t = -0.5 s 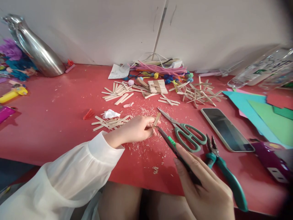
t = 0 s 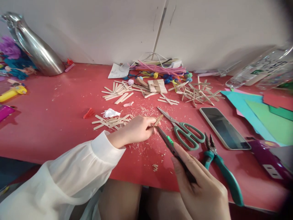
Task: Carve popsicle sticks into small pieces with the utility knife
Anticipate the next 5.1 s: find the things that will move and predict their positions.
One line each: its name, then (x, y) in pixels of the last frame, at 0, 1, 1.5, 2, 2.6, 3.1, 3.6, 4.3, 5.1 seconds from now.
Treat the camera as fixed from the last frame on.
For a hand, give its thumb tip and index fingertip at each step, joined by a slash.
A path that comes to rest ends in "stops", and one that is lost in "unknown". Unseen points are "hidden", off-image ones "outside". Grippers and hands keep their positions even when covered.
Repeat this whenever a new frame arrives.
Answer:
left hand: (154, 129)/(154, 133) (159, 119)/(153, 125) (157, 118)/(152, 125) (156, 119)/(152, 125) (158, 119)/(152, 128) stops

